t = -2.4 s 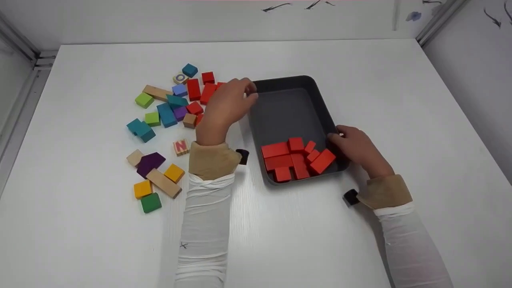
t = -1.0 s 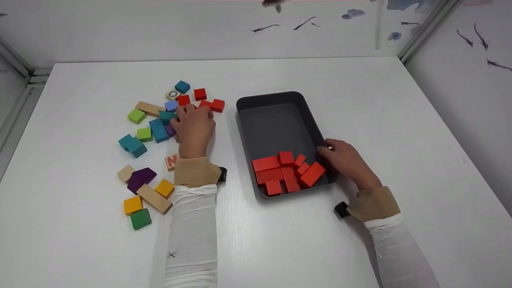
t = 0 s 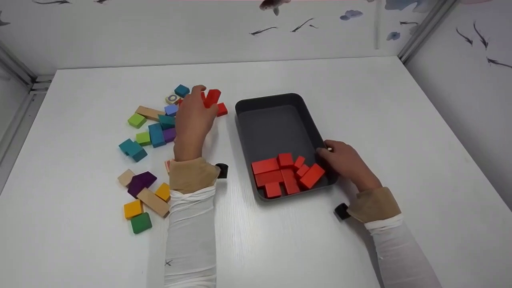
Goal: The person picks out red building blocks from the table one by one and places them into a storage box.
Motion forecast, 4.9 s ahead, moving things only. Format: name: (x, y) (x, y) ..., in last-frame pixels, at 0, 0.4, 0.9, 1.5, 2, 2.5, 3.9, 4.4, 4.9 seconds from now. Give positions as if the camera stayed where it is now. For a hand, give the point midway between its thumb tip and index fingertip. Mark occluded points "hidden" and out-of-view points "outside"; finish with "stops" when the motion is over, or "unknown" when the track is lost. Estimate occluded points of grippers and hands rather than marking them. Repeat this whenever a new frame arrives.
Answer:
long red block: (212, 98) (236, 96) (267, 107) (286, 138) (295, 148) (304, 156) stops
left hand: (216, 102) (240, 99) (269, 109) (287, 138) (296, 147) (301, 155) (207, 114) (198, 125) (205, 130)

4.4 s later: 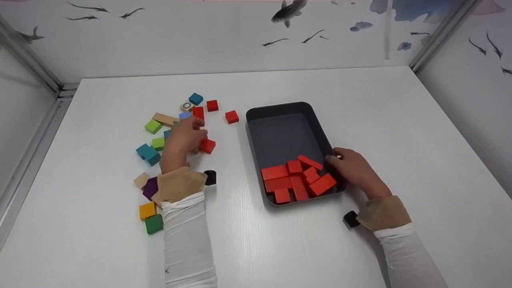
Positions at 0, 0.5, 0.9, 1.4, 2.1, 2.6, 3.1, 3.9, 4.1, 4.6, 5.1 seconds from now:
small red block: hidden hidden hidden (244, 120) (287, 145) (278, 157) stops
small red block: (207, 146) (212, 147) (220, 154) (219, 154) (219, 154) (219, 154) (219, 154) (219, 154) (219, 154) (220, 154) (224, 142)
left hand: (211, 131) (217, 137) (228, 135) (255, 119) (293, 146) (287, 154) (287, 150) (258, 130) (243, 132) (235, 138) (231, 146)

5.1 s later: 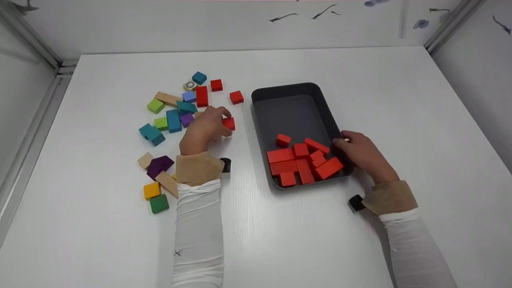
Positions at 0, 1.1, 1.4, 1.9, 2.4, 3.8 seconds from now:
small red block: (229, 123) (250, 101) (272, 110) (295, 122) (298, 133) (296, 136)
left hand: (236, 128) (257, 105) (278, 112) (298, 126) (298, 137) (253, 112)

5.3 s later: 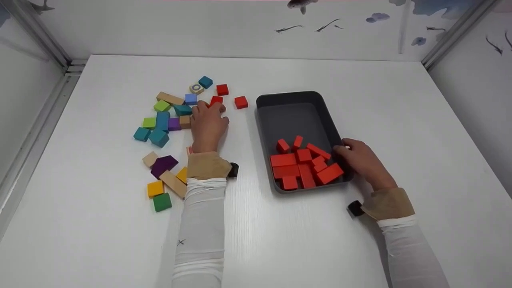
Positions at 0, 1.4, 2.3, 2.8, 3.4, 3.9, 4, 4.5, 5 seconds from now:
long red block: (215, 102) (247, 97) (277, 114) (282, 125) (289, 135) (283, 137) stops
left hand: (231, 116) (252, 90) (280, 111) (281, 120) (285, 130) (283, 135) (283, 136) (283, 124) (268, 103)

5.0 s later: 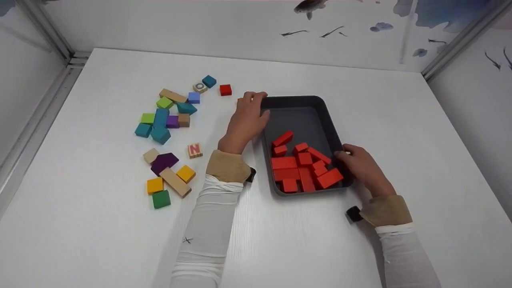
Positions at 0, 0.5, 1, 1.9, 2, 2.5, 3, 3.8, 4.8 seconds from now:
small red block: (244, 102) (244, 102) (244, 102) (244, 116) (245, 118) (244, 120) (260, 110) (281, 129) hidden
left hand: (271, 105) (256, 111) (259, 113) (251, 118) (251, 122) (251, 124) (267, 114) (285, 129) (292, 142)

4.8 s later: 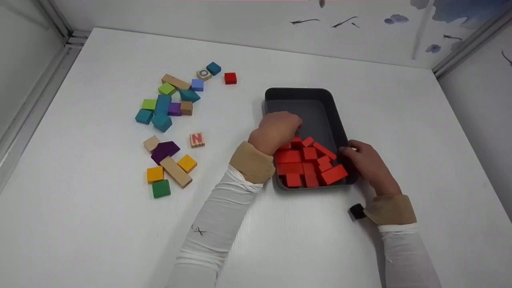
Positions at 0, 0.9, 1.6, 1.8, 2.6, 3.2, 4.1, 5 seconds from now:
small red block: (230, 78) (230, 78) (230, 78) (230, 78) (231, 77) (228, 79) hidden (248, 91)
left hand: (297, 136) (267, 93) (240, 94) (240, 95) (247, 92) (243, 90) (248, 95) (257, 95)

